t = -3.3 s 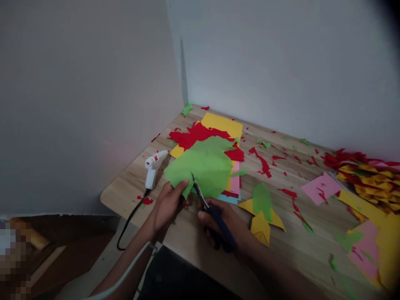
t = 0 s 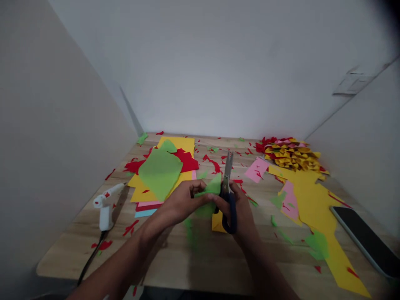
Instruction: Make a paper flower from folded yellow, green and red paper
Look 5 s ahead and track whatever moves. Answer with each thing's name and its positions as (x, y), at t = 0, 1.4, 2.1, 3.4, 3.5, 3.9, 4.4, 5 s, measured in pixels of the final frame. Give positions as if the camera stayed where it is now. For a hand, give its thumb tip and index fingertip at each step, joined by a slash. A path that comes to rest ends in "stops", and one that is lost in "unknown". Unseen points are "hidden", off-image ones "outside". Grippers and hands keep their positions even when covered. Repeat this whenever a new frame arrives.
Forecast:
dark blue handled scissors: (227, 193) (200, 220) (192, 212) (198, 220) (201, 215) (199, 217) (197, 218) (199, 212)
small green paper leaf cutout: (209, 193) (176, 184) (171, 187) (165, 196) (164, 196) (166, 197) (176, 186) (173, 188)
left hand: (218, 198)/(210, 199) (181, 184)/(174, 192) (181, 186)/(177, 188) (169, 198)/(162, 196) (167, 197)/(160, 194) (170, 201)/(158, 204) (180, 182)/(169, 187) (179, 182)/(175, 182)
right hand: (210, 196)/(218, 187) (183, 220)/(188, 210) (176, 213)/(184, 203) (188, 224)/(191, 209) (190, 218)/(193, 208) (188, 221)/(191, 206) (181, 215)/(186, 204) (186, 209)/(190, 201)

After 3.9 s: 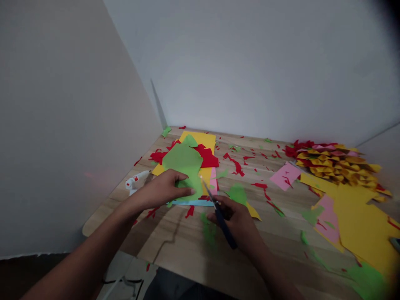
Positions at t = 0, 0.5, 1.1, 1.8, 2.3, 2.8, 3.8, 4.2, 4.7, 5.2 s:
dark blue handled scissors: (218, 214) (217, 215) (220, 208) (212, 221) (211, 221) (211, 218) (213, 221) (213, 214) (210, 215) (214, 220)
small green paper leaf cutout: (189, 187) (199, 179) (196, 180) (196, 177) (196, 178) (196, 179) (197, 185) (195, 188) (193, 183) (191, 186)
left hand: (193, 192)/(181, 193) (203, 175)/(191, 179) (202, 176)/(197, 174) (198, 169)/(190, 173) (201, 170)/(195, 169) (203, 174)/(196, 168) (203, 178)/(201, 176) (205, 183)/(200, 181) (198, 183)/(190, 176) (194, 183)/(190, 175)
right hand: (207, 216)/(210, 202) (202, 209)/(206, 199) (207, 204)/(211, 197) (197, 221)/(203, 211) (196, 218)/(202, 208) (197, 215)/(202, 205) (200, 218)/(202, 205) (198, 213)/(203, 203) (197, 215)/(201, 204) (202, 221)/(202, 213)

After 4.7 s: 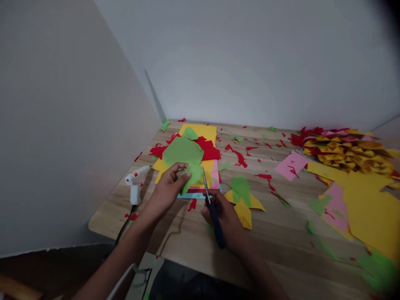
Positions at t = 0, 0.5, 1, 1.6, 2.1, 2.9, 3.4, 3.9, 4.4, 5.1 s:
dark blue handled scissors: (211, 208) (215, 214) (216, 223) (214, 215) (211, 213) (217, 213) (217, 211) (213, 220) (217, 219) (220, 212)
small green paper leaf cutout: (192, 177) (190, 180) (185, 189) (190, 179) (199, 183) (189, 178) (192, 181) (192, 166) (195, 174) (197, 175)
left hand: (197, 177)/(189, 170) (193, 176)/(189, 169) (188, 184)/(188, 172) (195, 172)/(190, 163) (203, 176)/(194, 181) (194, 174)/(190, 174) (198, 183)/(192, 176) (195, 161)/(190, 159) (199, 167)/(193, 165) (197, 167)/(196, 167)
right hand: (198, 209)/(202, 198) (202, 216)/(203, 206) (203, 231)/(201, 215) (202, 215)/(203, 205) (195, 211)/(199, 198) (201, 212)/(207, 205) (204, 208)/(209, 201) (199, 221)/(202, 205) (202, 218)/(207, 204) (209, 212)/(212, 202)

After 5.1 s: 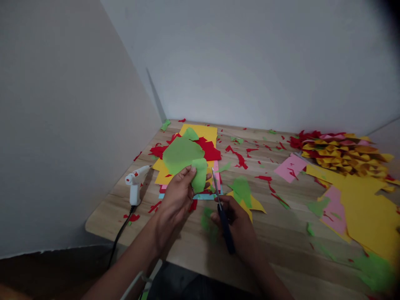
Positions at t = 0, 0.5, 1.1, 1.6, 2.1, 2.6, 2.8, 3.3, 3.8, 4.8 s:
dark blue handled scissors: (221, 213) (221, 213) (227, 205) (225, 213) (222, 214) (214, 219) (216, 220) (211, 224) (219, 217) (222, 221)
small green paper leaf cutout: (199, 175) (204, 177) (203, 179) (196, 173) (191, 166) (186, 169) (189, 165) (190, 167) (196, 169) (207, 184)
left hand: (199, 167)/(199, 167) (207, 168)/(202, 163) (209, 171)/(204, 172) (202, 169)/(199, 170) (208, 171)/(207, 170) (199, 170)/(199, 158) (191, 163)/(197, 152) (195, 164)/(199, 152) (198, 164)/(202, 157) (215, 183)/(207, 184)
right hand: (211, 212)/(214, 202) (211, 211)/(212, 197) (214, 205)/(218, 196) (213, 209)/(214, 203) (209, 215)/(212, 203) (204, 220)/(207, 205) (201, 223)/(204, 210) (195, 227)/(200, 209) (206, 221)/(207, 204) (205, 220)/(211, 203)

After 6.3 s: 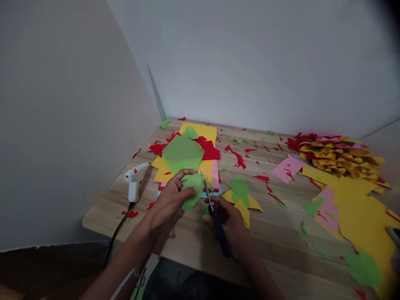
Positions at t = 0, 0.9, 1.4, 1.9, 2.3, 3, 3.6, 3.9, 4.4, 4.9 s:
dark blue handled scissors: (214, 215) (191, 164) (193, 160) stops
white hot glue gun: (134, 178) (134, 178) (134, 178) (134, 178) (134, 178) (134, 178) (137, 178) (136, 176) (283, 213) (276, 211)
small green paper leaf cutout: (192, 189) (171, 171) (233, 166) (236, 179) (236, 184) (169, 208) (178, 213) (184, 215) (191, 219) (191, 219)
left hand: (203, 188)/(197, 173) (178, 169)/(176, 166) (238, 173)/(234, 162) (230, 170)/(231, 166) (188, 160)/(185, 153) (151, 187)/(146, 181) (127, 190)/(126, 185) (137, 188)/(135, 182) (219, 177)/(217, 183) (232, 197)/(235, 187)
right hand: (200, 216)/(204, 203) (196, 170)/(192, 156) (239, 165)/(242, 171) (242, 184)/(251, 192) (236, 188)/(235, 187) (174, 200)/(174, 204) (174, 245)/(172, 242) (160, 236)/(158, 216) (273, 219)/(257, 209) (266, 209)/(266, 225)

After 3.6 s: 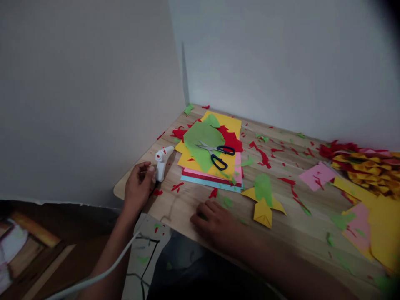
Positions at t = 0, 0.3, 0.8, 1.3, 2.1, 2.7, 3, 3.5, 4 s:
white hot glue gun: (162, 159) (162, 157) (322, 220) (304, 215) (309, 204) (310, 216) (309, 218) (289, 210) (291, 208)
small green paper leaf cutout: (202, 199) (206, 202) (211, 206) (211, 206) (211, 206) (233, 166) (244, 179) hidden hidden
left hand: (155, 168)/(152, 164) (166, 168)/(162, 162) (257, 172)/(252, 177) (254, 193)/(257, 184) (225, 176)/(221, 176) (232, 166)/(232, 158) (251, 169)/(259, 168) (254, 190)/(259, 186) (253, 190)/(259, 186)
right hand: (196, 227)/(193, 223) (186, 216)/(184, 198) (317, 224)/(295, 210) (297, 212)/(291, 227) (297, 200)/(287, 201) (304, 213)/(294, 216) (302, 213)/(292, 221) (281, 209)/(283, 225) (283, 206)/(290, 228)

